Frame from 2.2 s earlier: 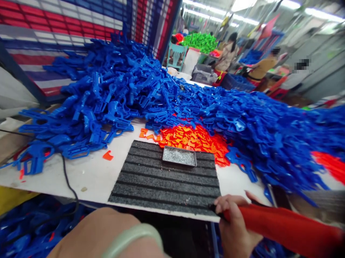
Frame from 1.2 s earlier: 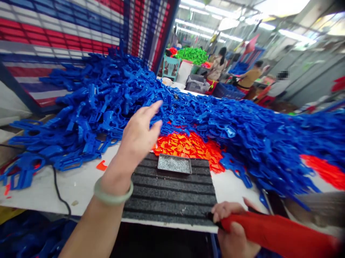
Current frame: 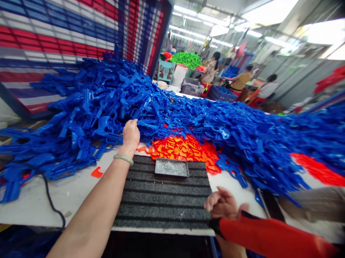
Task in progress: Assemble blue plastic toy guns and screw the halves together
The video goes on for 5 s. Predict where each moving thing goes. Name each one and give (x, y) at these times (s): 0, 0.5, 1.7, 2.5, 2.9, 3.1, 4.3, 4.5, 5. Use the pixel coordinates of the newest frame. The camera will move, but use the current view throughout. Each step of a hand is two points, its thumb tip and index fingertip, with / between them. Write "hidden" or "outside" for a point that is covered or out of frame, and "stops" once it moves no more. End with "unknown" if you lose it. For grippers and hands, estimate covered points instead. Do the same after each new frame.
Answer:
blue toy gun half, inner side: hidden (154, 178) (169, 206) (164, 205) (166, 198) (166, 198) (165, 198) (168, 196) (166, 198)
orange plastic trigger: hidden hidden (186, 176) (174, 198) (169, 200) stops
left hand: (135, 124)/(138, 120) (149, 163)/(154, 160) (187, 184)/(180, 176) (169, 198)/(176, 200) (169, 206)/(172, 200) (169, 206)/(172, 200) (168, 207)/(170, 196) (165, 209)/(170, 197) (160, 215)/(163, 199)
right hand: (248, 203)/(220, 189) (213, 163)/(209, 160) (187, 171)/(188, 169) (177, 196)/(173, 195) (173, 198)/(170, 196) (174, 196)/(170, 195) (173, 200)/(169, 196) (205, 180)/(201, 174) (228, 166)/(229, 162)

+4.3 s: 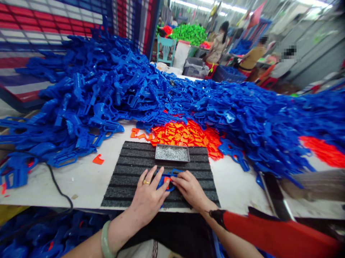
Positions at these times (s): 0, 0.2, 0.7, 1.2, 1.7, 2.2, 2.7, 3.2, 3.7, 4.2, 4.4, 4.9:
blue toy gun half, outer side: (231, 150) (231, 150) (228, 148) (225, 147) (220, 146) (168, 185) (164, 182) stops
left hand: (169, 190)/(171, 180) (166, 192)/(170, 181) (161, 197)/(163, 183) (162, 204)/(160, 184) (162, 197)/(162, 181) (163, 199)/(164, 190) (161, 205)/(157, 188) (161, 203)/(162, 190) (163, 204)/(163, 191) (163, 204)/(162, 189) (164, 166)/(165, 163) (168, 149)/(164, 151)
right hand: (174, 184)/(170, 180) (207, 165)/(203, 159) (231, 151)/(233, 147) unknown

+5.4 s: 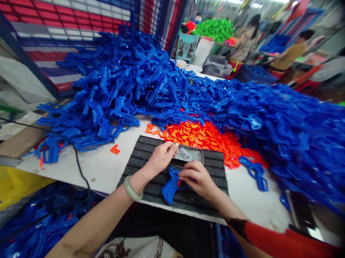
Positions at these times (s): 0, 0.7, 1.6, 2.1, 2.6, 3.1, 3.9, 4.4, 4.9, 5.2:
left hand: (179, 145)/(177, 155) (160, 187)/(162, 186) (164, 193)/(167, 195) (163, 190)/(170, 185) (179, 152)/(176, 152) (180, 148)/(177, 151) (171, 163)/(173, 159) (170, 167)/(170, 168) (172, 169)/(174, 172) (170, 165)/(174, 163)
right hand: (182, 176)/(179, 175) (177, 190)/(172, 189) (189, 154)/(187, 153) (190, 153)/(188, 153) (191, 156)/(190, 156) (190, 176)/(187, 175) (191, 158)/(188, 155) (190, 153)/(188, 154) (194, 152)/(191, 151) (202, 164)/(202, 162)

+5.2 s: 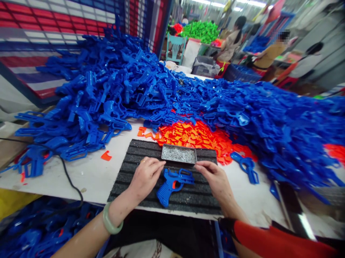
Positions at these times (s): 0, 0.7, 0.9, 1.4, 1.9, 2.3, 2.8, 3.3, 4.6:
red electric screwdriver: (286, 243) (286, 243) (286, 243) (290, 234) (251, 179) (247, 190) (270, 228) (264, 225) (241, 182)
blue toy gun half, outer side: (171, 181) (171, 181) (171, 181) (171, 181) (176, 176) (176, 176) (177, 177) (176, 178) (172, 180)
left hand: (163, 168)/(167, 165) (172, 151)/(170, 152) (173, 151)/(171, 151) (171, 164)/(173, 164) (182, 190)/(180, 191) (181, 190)/(181, 191) (181, 196)/(184, 198) (181, 196)/(183, 198) (167, 204)/(173, 191)
right hand: (195, 163)/(194, 161) (193, 176)/(191, 178) (192, 176)/(190, 177) (264, 218)/(282, 191) (213, 168)/(224, 164) (208, 174)/(218, 170) (221, 204)/(229, 186) (227, 206)/(232, 184) (203, 168)/(212, 164)

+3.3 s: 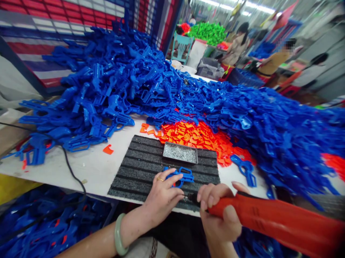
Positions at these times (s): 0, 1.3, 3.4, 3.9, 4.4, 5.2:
red electric screwdriver: (272, 221) (246, 181) (222, 228) (276, 231) (288, 229) (307, 253)
blue toy gun half, inner side: (176, 178) (172, 180) (173, 179) (165, 187) hidden hidden
orange plastic trigger: hidden (175, 183) (176, 182) (167, 191) hidden hidden
blue toy gun half, outer side: (177, 176) (173, 178) (173, 176) (165, 185) hidden hidden
left hand: (181, 193)/(183, 195) (166, 200)/(173, 188) (165, 201)/(169, 192) (149, 212)/(159, 199) unknown
right hand: (231, 204)/(236, 184) (206, 167)/(216, 163) (180, 204)/(191, 198) (215, 214)/(226, 183) (261, 227)/(247, 187) (197, 165)/(185, 160)

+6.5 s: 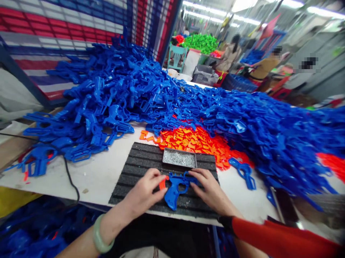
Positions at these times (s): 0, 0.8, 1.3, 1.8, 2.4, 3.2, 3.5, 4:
blue toy gun half, inner side: (176, 187) (179, 183) (178, 179) (178, 179) (179, 182) (176, 185) (175, 186) (171, 188)
orange plastic trigger: (162, 184) (181, 188) (180, 183) (183, 184) (179, 183) (177, 185) (177, 185) (177, 189)
blue toy gun half, outer side: (244, 171) (244, 171) (244, 171) (244, 171) (244, 171) (244, 167) (201, 176) (174, 184)
left hand: (163, 186)/(167, 177) (183, 192)/(186, 186) (183, 191)/(183, 188) (179, 192)/(184, 185) (181, 196)/(182, 183) (171, 206)/(167, 183) (170, 207)/(162, 184) (172, 209)/(166, 188)
right hand: (193, 183)/(187, 173) (187, 184)/(185, 182) (186, 184)/(184, 183) (186, 184)/(183, 183) (186, 185)/(181, 182) (249, 169)/(253, 177) (212, 178)/(211, 167) (181, 186)/(177, 175)

